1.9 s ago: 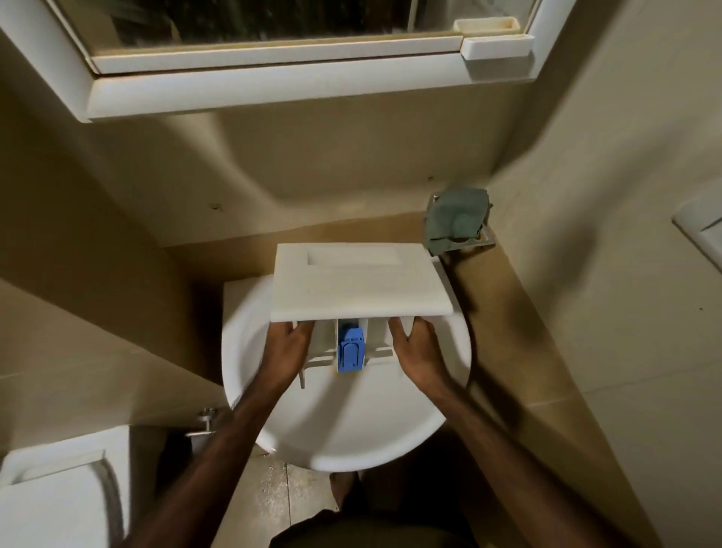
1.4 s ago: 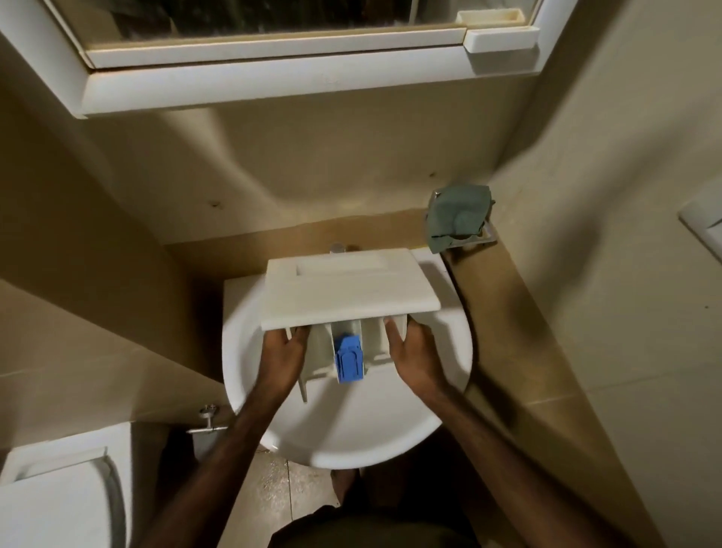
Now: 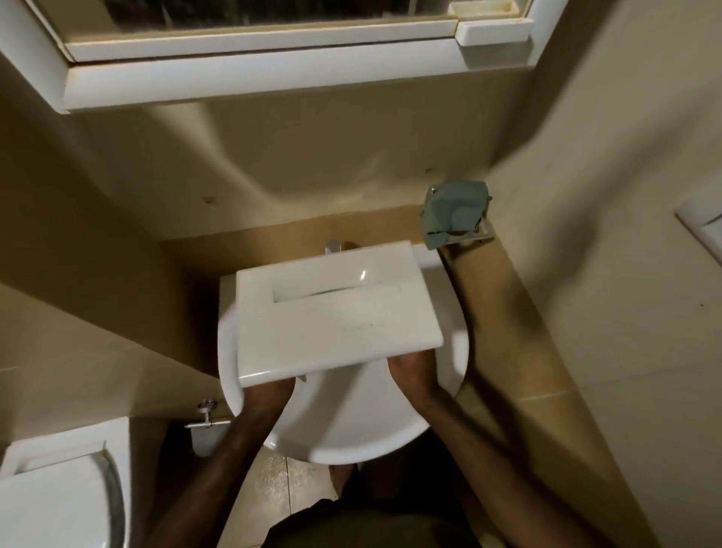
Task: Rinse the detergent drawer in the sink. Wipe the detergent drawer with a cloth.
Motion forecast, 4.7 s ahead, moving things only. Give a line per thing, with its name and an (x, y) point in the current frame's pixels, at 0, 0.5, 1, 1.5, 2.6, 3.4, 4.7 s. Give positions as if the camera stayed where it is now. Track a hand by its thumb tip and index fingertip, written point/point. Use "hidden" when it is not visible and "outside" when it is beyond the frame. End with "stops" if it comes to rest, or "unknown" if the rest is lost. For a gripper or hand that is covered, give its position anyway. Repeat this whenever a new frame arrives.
white detergent drawer with blue insert: hidden hidden (336, 325) (338, 326) (309, 332) (304, 321) (331, 306)
green cloth: (456, 210) (456, 210) (456, 210) (456, 210) (456, 210) (415, 229) (267, 302)

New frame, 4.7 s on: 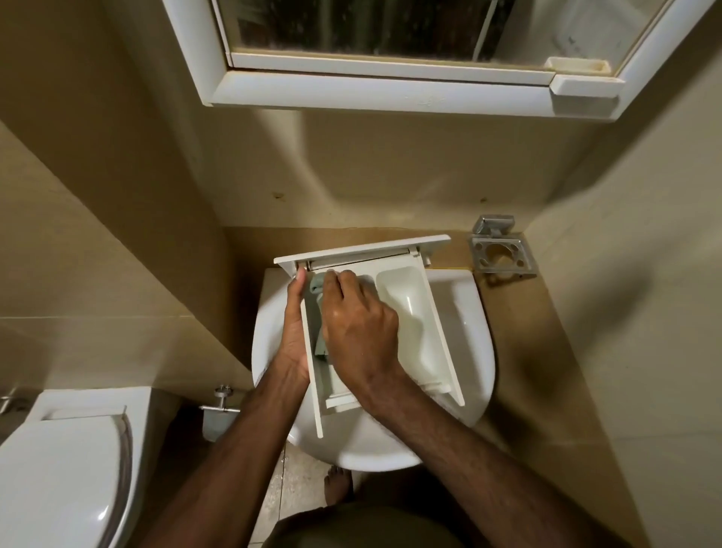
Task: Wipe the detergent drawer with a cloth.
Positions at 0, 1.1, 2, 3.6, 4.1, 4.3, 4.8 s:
white detergent drawer with blue insert: (378, 311) (367, 306) (345, 299) (355, 310) (361, 313) (364, 315) (370, 319)
green cloth: (319, 296) (329, 377) (359, 321) (357, 278) (360, 288) (362, 296) (366, 318)
left hand: (309, 270)/(343, 282) (303, 251)/(344, 276) (301, 248)/(355, 266) (320, 252)/(362, 268) unknown
right hand: (330, 316)/(339, 287) (336, 333)/(329, 326) (381, 293)/(367, 284) (375, 335)/(364, 317) (379, 329)/(369, 310) unknown

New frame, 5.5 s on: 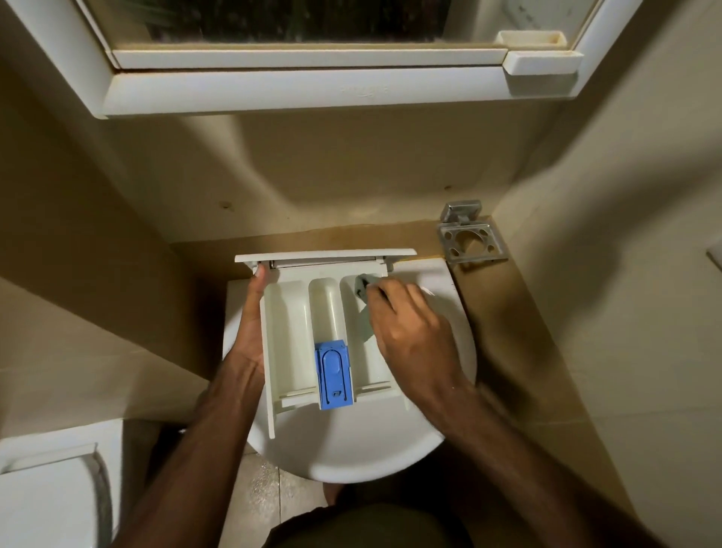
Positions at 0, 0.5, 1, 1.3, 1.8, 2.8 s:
white detergent drawer with blue insert: (327, 328) (327, 327) (319, 322) (320, 303) (328, 314) (331, 296)
green cloth: (364, 301) (355, 292) (346, 354) (340, 285) (361, 339) (350, 343)
left hand: (267, 266)/(311, 276) (265, 265)/(314, 274) (258, 258)/(304, 269) (261, 245)/(305, 254) (268, 250)/(319, 268) (262, 238)/(310, 248)
right hand: (388, 308)/(377, 290) (359, 328)/(348, 309) (364, 347)/(351, 342) (360, 308)/(351, 276) (366, 339)/(352, 339) (341, 352)/(340, 348)

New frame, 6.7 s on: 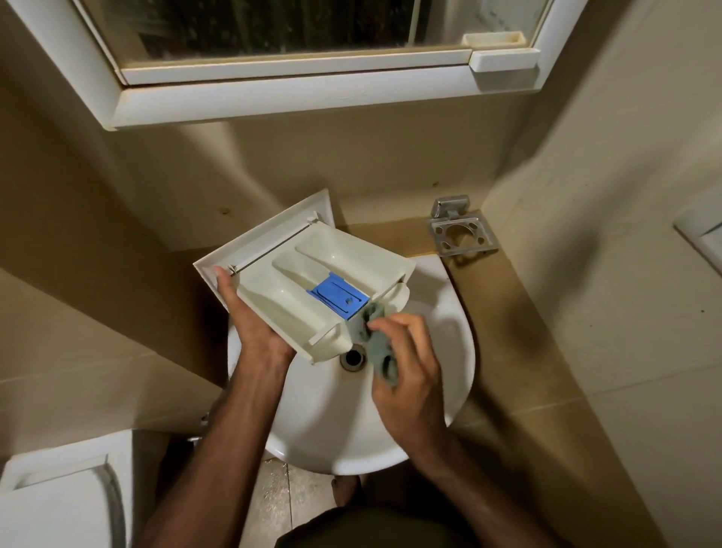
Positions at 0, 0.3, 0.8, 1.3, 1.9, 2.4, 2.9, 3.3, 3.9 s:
white detergent drawer with blue insert: (310, 280) (319, 298) (347, 322) (360, 316) (364, 312) (362, 311) (364, 307) (362, 292) (341, 316)
green cloth: (377, 342) (485, 310) (353, 303) (427, 265) (442, 253) (371, 281) (347, 260) (346, 327) (428, 294)
left hand: (230, 265)/(276, 254) (244, 262)/(293, 258) (355, 348)/(354, 310) (354, 349)/(362, 307) (358, 356)/(360, 308) (361, 355)/(365, 301) (371, 351)/(363, 309) (346, 336)/(352, 294) (282, 296)/(295, 274)
right hand: (389, 349)/(375, 321) (485, 307)/(500, 288) (346, 319)/(337, 289) (410, 282)/(407, 241) (433, 269)/(417, 240) (385, 294)/(350, 272) (352, 282)/(326, 240) (369, 328)/(333, 302) (413, 268)/(404, 261)

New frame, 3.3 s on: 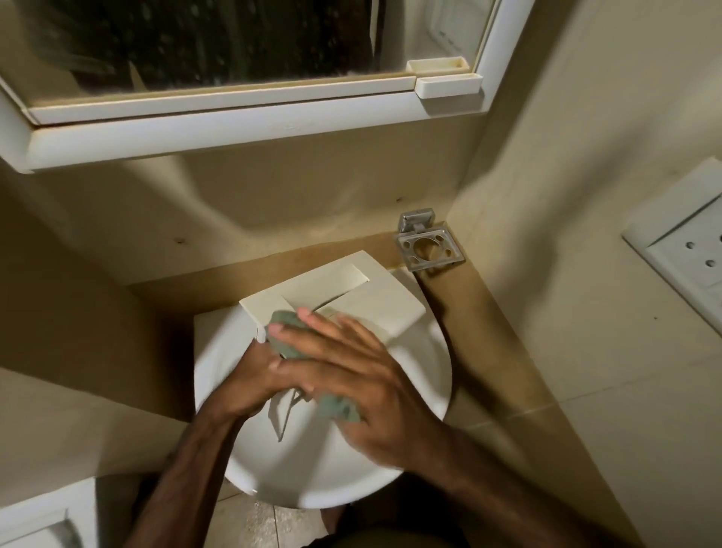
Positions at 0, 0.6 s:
white detergent drawer with blue insert: (327, 319) (307, 345)
green cloth: (310, 362) (396, 315)
left hand: (313, 368)/(317, 321) (242, 331)/(257, 303)
right hand: (334, 359)/(293, 336) (379, 289)/(369, 282)

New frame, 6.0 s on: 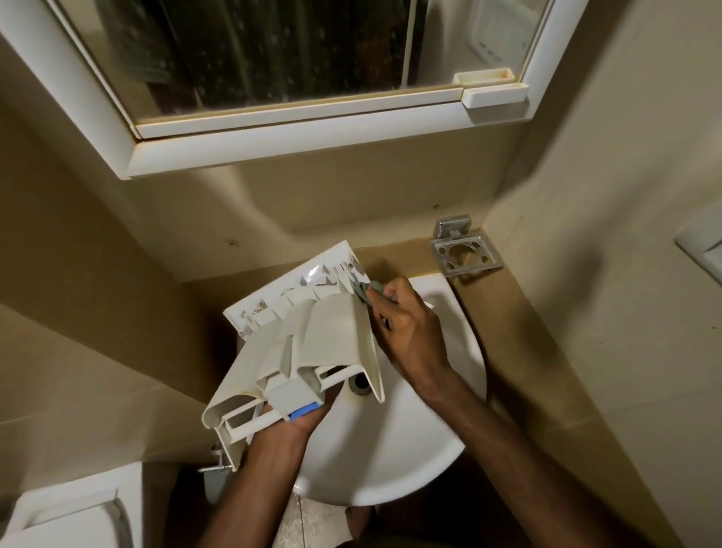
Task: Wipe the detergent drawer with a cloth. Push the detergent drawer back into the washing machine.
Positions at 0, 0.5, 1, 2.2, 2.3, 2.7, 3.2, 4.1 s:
white detergent drawer with blue insert: hidden hidden (349, 357) (316, 353) (319, 356) (330, 377) (239, 509) outside
green cloth: (372, 294) (416, 275) (352, 280) (466, 244) (466, 244) (466, 244) (466, 244) hidden
right hand: (376, 310)/(370, 292) (417, 274)/(417, 241) (375, 288)/(351, 274) (409, 299)/(400, 296) (382, 326)/(377, 330) (375, 371)/(374, 383) (284, 496)/(291, 506) outside

